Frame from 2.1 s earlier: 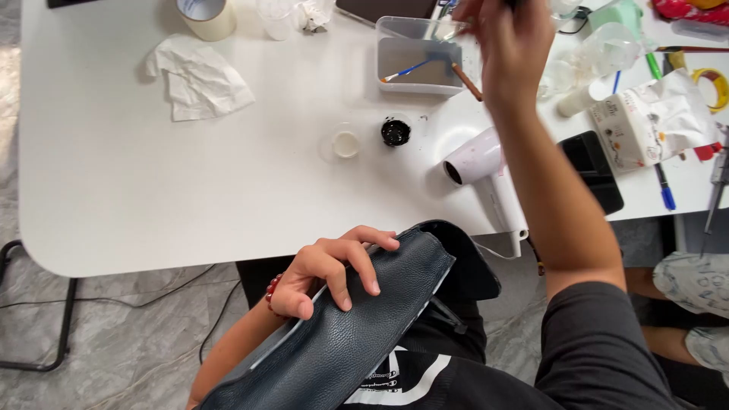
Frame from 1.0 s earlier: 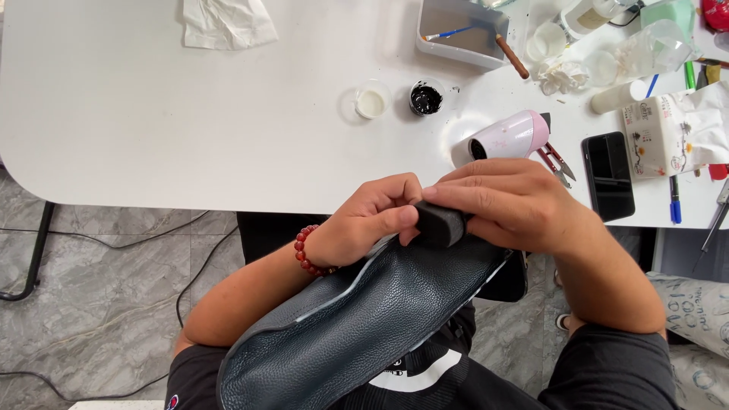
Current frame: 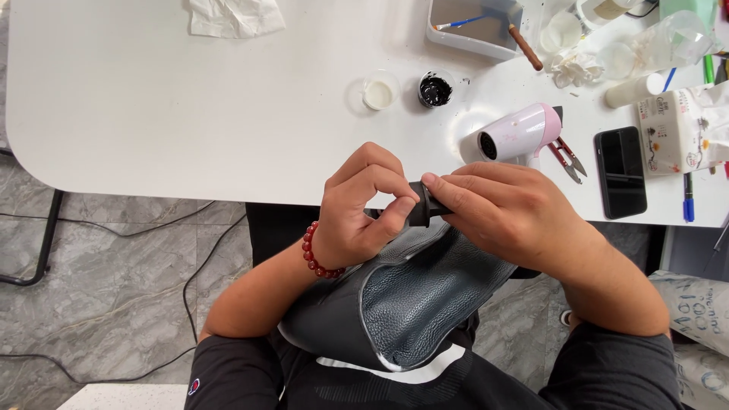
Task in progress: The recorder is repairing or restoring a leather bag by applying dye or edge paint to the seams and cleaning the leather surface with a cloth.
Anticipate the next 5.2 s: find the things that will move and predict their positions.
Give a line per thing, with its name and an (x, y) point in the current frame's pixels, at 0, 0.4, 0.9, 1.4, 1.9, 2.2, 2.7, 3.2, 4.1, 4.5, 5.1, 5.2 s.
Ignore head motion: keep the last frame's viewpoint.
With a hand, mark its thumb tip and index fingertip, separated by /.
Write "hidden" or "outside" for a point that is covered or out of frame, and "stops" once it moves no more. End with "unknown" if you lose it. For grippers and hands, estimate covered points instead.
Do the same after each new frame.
dark leather bag: (393, 298) (393, 298) (393, 298) (427, 257) (412, 276) (404, 282) (384, 259) (375, 253) (400, 258) (384, 239) (380, 241) (377, 250)
black sponge applicator: (424, 204) (454, 174) (530, 136) (517, 157) (548, 196) (569, 251) (573, 290) (496, 295) (573, 225) (598, 281) (473, 263) (483, 278)
left hand: (409, 197)/(406, 195) (179, 181)/(208, 202) (245, 207)/(230, 190) (365, 334)/(343, 231) (329, 335)/(308, 233) (328, 336)/(293, 238) (273, 297)/(256, 208) (285, 289)/(280, 206) (287, 312)/(268, 236) (269, 292)/(255, 221) (253, 259)/(232, 187) (243, 251)/(232, 178)
right hand: (446, 207)/(427, 173) (473, 186)/(467, 160) (528, 148)/(532, 153) (531, 160)/(499, 167) (568, 202)/(519, 213) (574, 257)/(523, 262) (592, 303)/(541, 301) (525, 288)/(536, 294) (583, 220)/(550, 239) (620, 288)/(580, 271) (492, 274)/(475, 268) (507, 289)/(486, 284)

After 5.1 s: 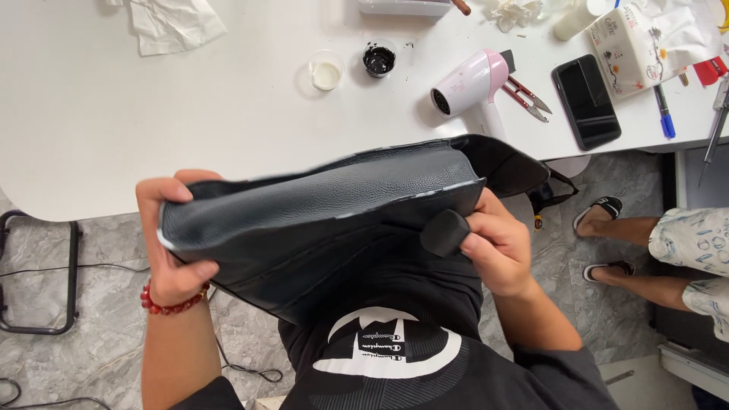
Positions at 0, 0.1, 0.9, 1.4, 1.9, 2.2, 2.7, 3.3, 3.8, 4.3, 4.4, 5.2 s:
dark leather bag: (336, 222) (331, 230) (330, 241) (351, 227) (347, 244) (347, 246) (393, 270) (398, 281) (384, 263) stops
black sponge applicator: (445, 232) (455, 244) (470, 258) (489, 246) (496, 235) (501, 242) (530, 372) (497, 63) (387, 35) (384, 41) stops
left hand: (217, 262)/(183, 195) (204, 255)/(182, 187) (180, 234)/(185, 175) (257, 271)/(230, 223) (302, 242)/(298, 236) (306, 250)/(301, 248) (336, 306)/(337, 298) (348, 326)/(360, 318) (346, 338)/(357, 309) (344, 335)/(353, 305) (345, 334)/(354, 305) (351, 320)/(357, 306)
right hand: (465, 239)/(450, 236) (479, 250)/(459, 249) (493, 264)/(474, 261) (505, 259)/(478, 248) (512, 247)/(486, 240) (512, 253)/(490, 242) (558, 358)/(548, 328) (519, 61)/(522, 42) (392, 34)/(383, 13) (390, 41)/(383, 32) (390, 42)/(382, 32) (395, 37)/(391, 27)

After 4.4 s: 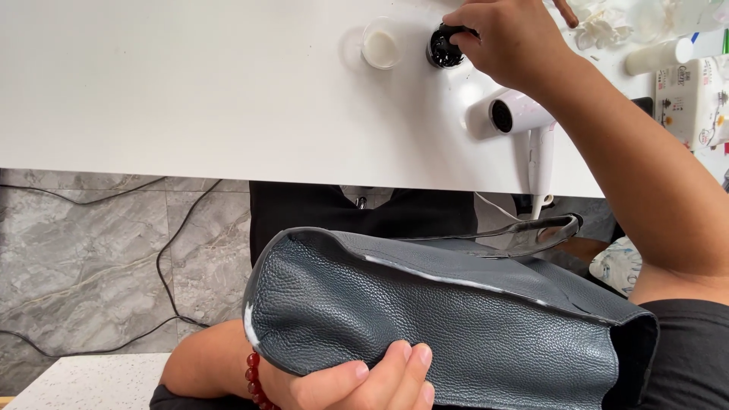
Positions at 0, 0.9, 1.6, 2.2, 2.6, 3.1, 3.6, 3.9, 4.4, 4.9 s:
black sponge applicator: (453, 34) (458, 36) (517, 46) (450, 42) (468, 34) (549, 103) (556, 204) (556, 167) (437, 33) (434, 35)
left hand: (391, 399)/(411, 373) (397, 380)/(413, 374) (403, 400)/(421, 378) (395, 397)/(414, 375) (397, 399)/(414, 375) (409, 404)/(426, 380) (403, 386)/(416, 365) outside/(416, 378) outside/(406, 373) outside/(411, 377)
right hand: (461, 38)/(456, 25) (468, 34)/(468, 21) (530, 46)/(529, 24) (458, 43)/(456, 35) (477, 32)/(472, 21) (579, 83)/(570, 72) (591, 184)/(572, 162) (587, 141)/(578, 111) (450, 30)/(446, 22) (448, 39)/(439, 42)

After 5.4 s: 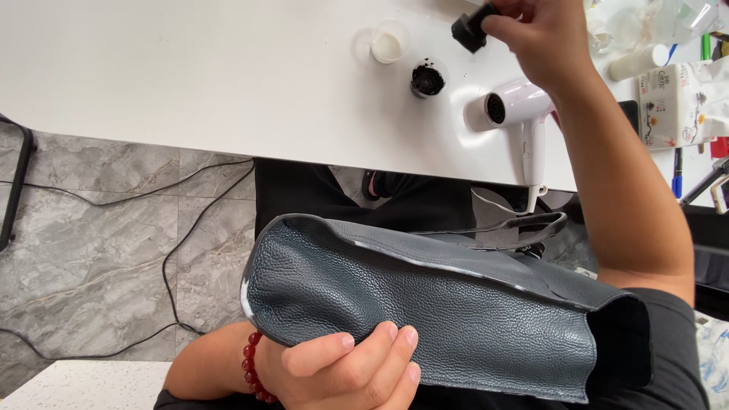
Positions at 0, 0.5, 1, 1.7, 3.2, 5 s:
dark leather bag: (433, 307) (437, 313) (435, 316) (426, 311) (410, 295) (361, 319)
black sponge applicator: (473, 28) (502, 160) (560, 225) (544, 253) (610, 243) (531, 281)
left hand: (388, 384)/(404, 363) (390, 387)/(409, 364) (382, 388)/(398, 365) (371, 381)/(385, 353) (361, 335)/(356, 330) (280, 404)/(303, 348)
right hand: (487, 30)/(489, 16) (525, 140)/(511, 134) (596, 217)/(572, 192) (581, 250)/(548, 240) (653, 242)/(627, 221) (535, 296)/(541, 261)

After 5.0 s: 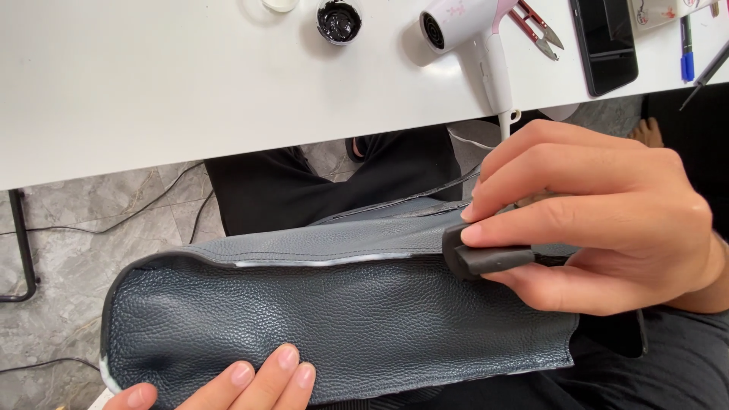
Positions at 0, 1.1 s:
black sponge applicator: (476, 254) (493, 250)
left hand: outside/(281, 358) (254, 397)/(268, 346)
right hand: (488, 270)/(479, 228) (500, 263)/(494, 223)

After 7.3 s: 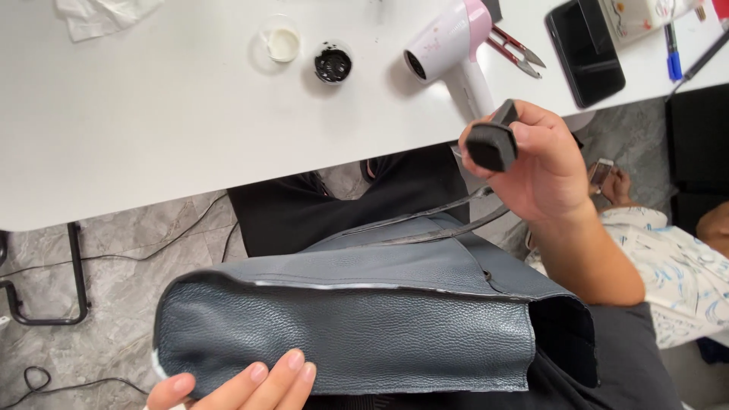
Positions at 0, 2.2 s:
black sponge applicator: (492, 141) outside
right hand: (519, 130)/(489, 141) (562, 28)/(572, 15)

